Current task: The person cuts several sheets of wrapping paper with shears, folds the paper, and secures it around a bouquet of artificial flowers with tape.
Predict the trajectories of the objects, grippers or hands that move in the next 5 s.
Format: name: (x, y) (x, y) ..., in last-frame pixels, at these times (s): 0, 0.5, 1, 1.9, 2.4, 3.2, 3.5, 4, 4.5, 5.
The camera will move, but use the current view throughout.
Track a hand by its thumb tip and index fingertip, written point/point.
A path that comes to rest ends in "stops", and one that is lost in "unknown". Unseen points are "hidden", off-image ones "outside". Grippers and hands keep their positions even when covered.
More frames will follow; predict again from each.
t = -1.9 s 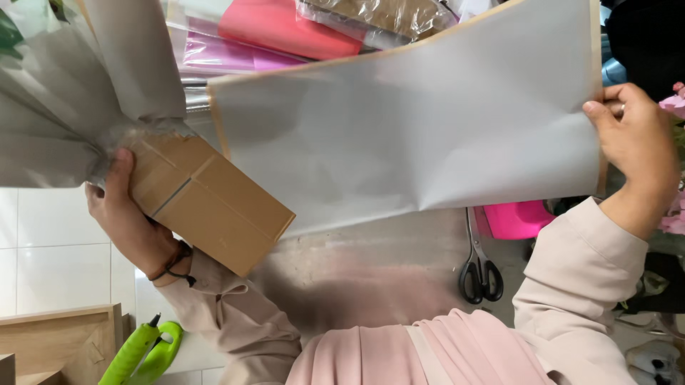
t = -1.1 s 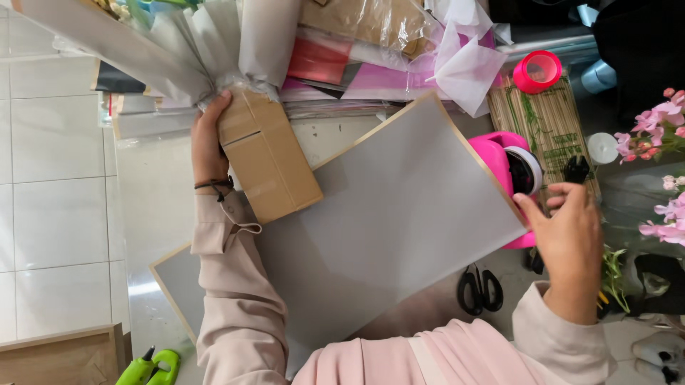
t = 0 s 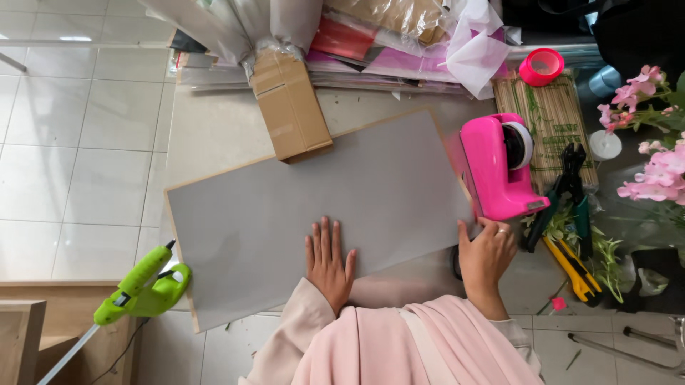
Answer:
grey gold-edged wrapping paper: (319, 212) (331, 221) (391, 213) (344, 217) (334, 220) (345, 227) (342, 226) (347, 221) (352, 234) (346, 233)
left hand: (356, 255)/(338, 230) (356, 262)/(340, 235) (416, 260)/(399, 233) (304, 254)/(306, 265) (274, 274)/(267, 285) (295, 306)/(293, 315) (294, 304)/(293, 315) (290, 293)/(279, 306) (305, 316)/(290, 323) (297, 310)/(285, 321)
right hand: (462, 232)/(484, 229) (451, 254)/(446, 264) (471, 255)/(468, 274) (360, 281)/(335, 272) (415, 264)/(399, 247) (418, 279)/(405, 261) (419, 276)/(405, 258) (382, 297)/(406, 248) (356, 262)/(359, 234) (319, 157)/(342, 124)

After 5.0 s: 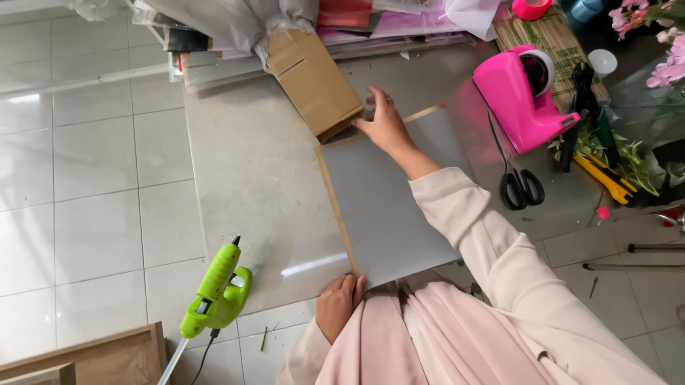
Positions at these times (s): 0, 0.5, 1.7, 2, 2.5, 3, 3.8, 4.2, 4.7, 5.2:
wrapped bouquet with cardboard base: (287, 41) (380, 48) stops
grey gold-edged wrapping paper: (391, 198) (387, 170) (380, 146) (384, 144) (391, 155) (392, 156) (379, 151) stops
left hand: (363, 284)/(353, 299) (344, 259)/(342, 271) (343, 237)/(343, 252) (345, 233)/(343, 248) (310, 241)/(309, 254) (365, 248)/(359, 229) (360, 251)/(331, 228) stops
right hand: (352, 126)/(367, 88) (416, 63)/(412, 45) (372, 245)/(375, 234) (369, 245)/(368, 238) (446, 197)/(450, 196) (429, 236)/(439, 243) (372, 249)/(356, 231) (371, 249)/(355, 232) stops

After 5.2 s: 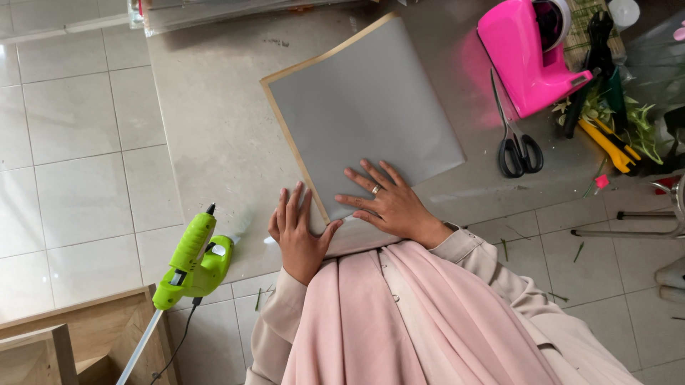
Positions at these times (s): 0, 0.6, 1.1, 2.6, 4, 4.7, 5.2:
black-handled shears: (512, 132) (512, 132) (512, 132) (512, 132) (513, 140) (512, 203) (491, 211)
left hand: (345, 226)/(311, 198) (333, 220)/(311, 197) (331, 222)/(316, 195) (418, 148)/(416, 119) (454, 183)/(414, 124) (453, 174)/(410, 124) (454, 170)/(412, 122)
right hand: (354, 221)/(336, 206) (352, 223)/(334, 207) (405, 125)/(402, 99) (416, 85)/(420, 55) (524, 180)/(538, 147) (491, 237)/(502, 206) (488, 250)/(517, 212)

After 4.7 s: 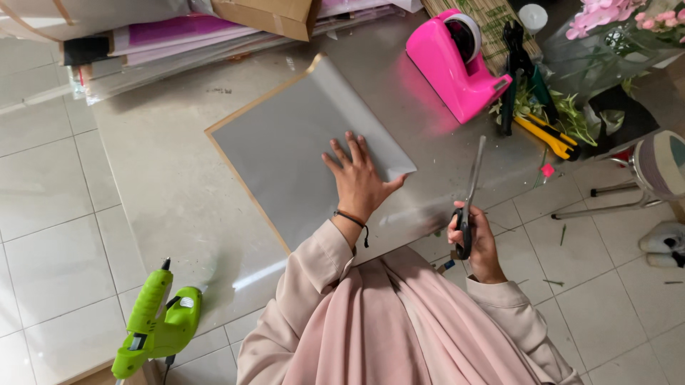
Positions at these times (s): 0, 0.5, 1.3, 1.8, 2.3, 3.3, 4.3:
grey gold-edged wrapping paper: (305, 150) (307, 147) (307, 148) (305, 148) (306, 148) (311, 142) (316, 138)
black-handled shears: (469, 203) (452, 214) (440, 194) (429, 188) (426, 187) (374, 70) (433, 99)
left hand: (407, 185)/(359, 144) (407, 182)/(361, 143) (388, 160)/(377, 132) (388, 159)/(375, 132) (390, 159)/(377, 132) (389, 159)/(373, 131) (374, 172)/(377, 160)
right hand: (453, 240)/(460, 208) (455, 252)/(473, 212) (435, 228)/(457, 202) (425, 218)/(445, 193) (430, 223)/(440, 200) (384, 107)/(389, 77) (428, 136)/(438, 116)

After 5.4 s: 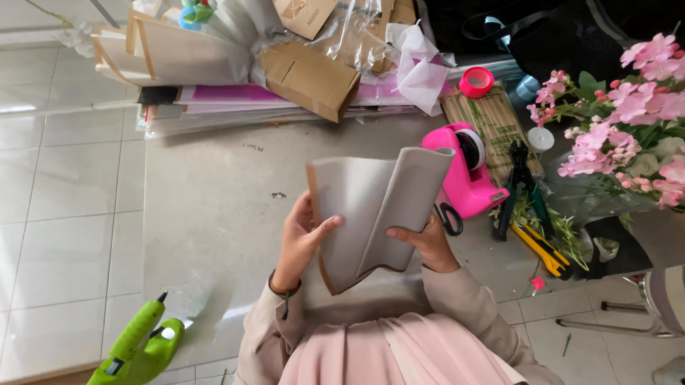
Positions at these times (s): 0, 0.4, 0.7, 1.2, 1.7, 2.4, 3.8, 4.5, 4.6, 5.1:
grey gold-edged wrapping paper: (375, 214) (375, 196) (384, 200) (390, 198) (385, 193) (370, 186) (326, 192) (333, 198) stops
black-handled shears: (446, 211) (446, 211) (446, 211) (446, 211) (446, 211) (446, 211) (446, 211) (426, 197) (429, 201) (430, 269)
left hand: (343, 221)/(320, 193) (326, 198)/(328, 192) (327, 212)/(331, 201) (362, 203)/(348, 196) (353, 201)/(348, 195) (338, 196)/(333, 191) (352, 208)/(340, 186) (365, 207)/(352, 185) stops
right hand: (391, 240)/(401, 210) (381, 233)/(410, 185) (382, 223)/(392, 203) (384, 219)/(396, 200) (378, 212)/(391, 189) (376, 206)/(394, 173) (352, 206)/(358, 182) (436, 230)/(443, 206) (437, 235)/(445, 207) (440, 318)/(450, 285)

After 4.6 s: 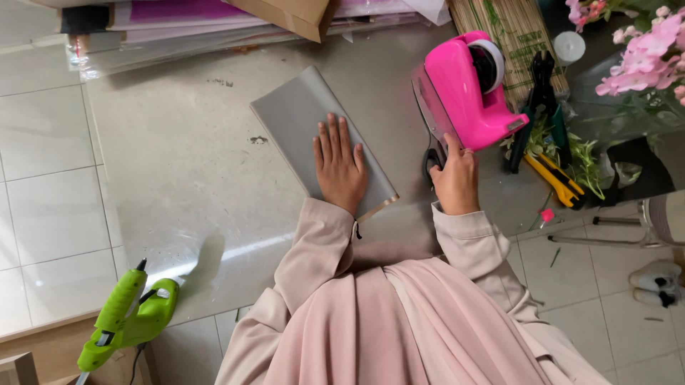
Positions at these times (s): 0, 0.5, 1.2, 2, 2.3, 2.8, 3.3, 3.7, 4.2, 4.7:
grey gold-edged wrapping paper: (321, 141) (321, 141) (321, 141) (319, 144) (316, 144) (315, 143) (317, 144) (314, 143) (314, 140) (305, 135)
black-handled shears: (433, 141) (435, 220) (431, 234) (416, 224) (414, 218) (415, 214) (417, 214) (417, 210) (398, 190) (359, 146)
left hand: (360, 150)/(342, 125) (361, 150)/(343, 126) (360, 150)/(342, 126) (358, 150)/(339, 126) (359, 149)/(337, 125) (358, 149)/(336, 126) (359, 152)/(351, 142) (378, 169)/(354, 143) (379, 168)/(353, 141) (372, 172)/(343, 143)
right hand: (439, 174)/(449, 142) (443, 263)/(453, 229) (446, 269)/(447, 254) (424, 264)/(427, 245) (425, 261)/(427, 241) (428, 258)/(430, 240) (428, 258)/(430, 239) (427, 255)/(428, 237) (411, 235)/(414, 217) (382, 183)/(395, 186)

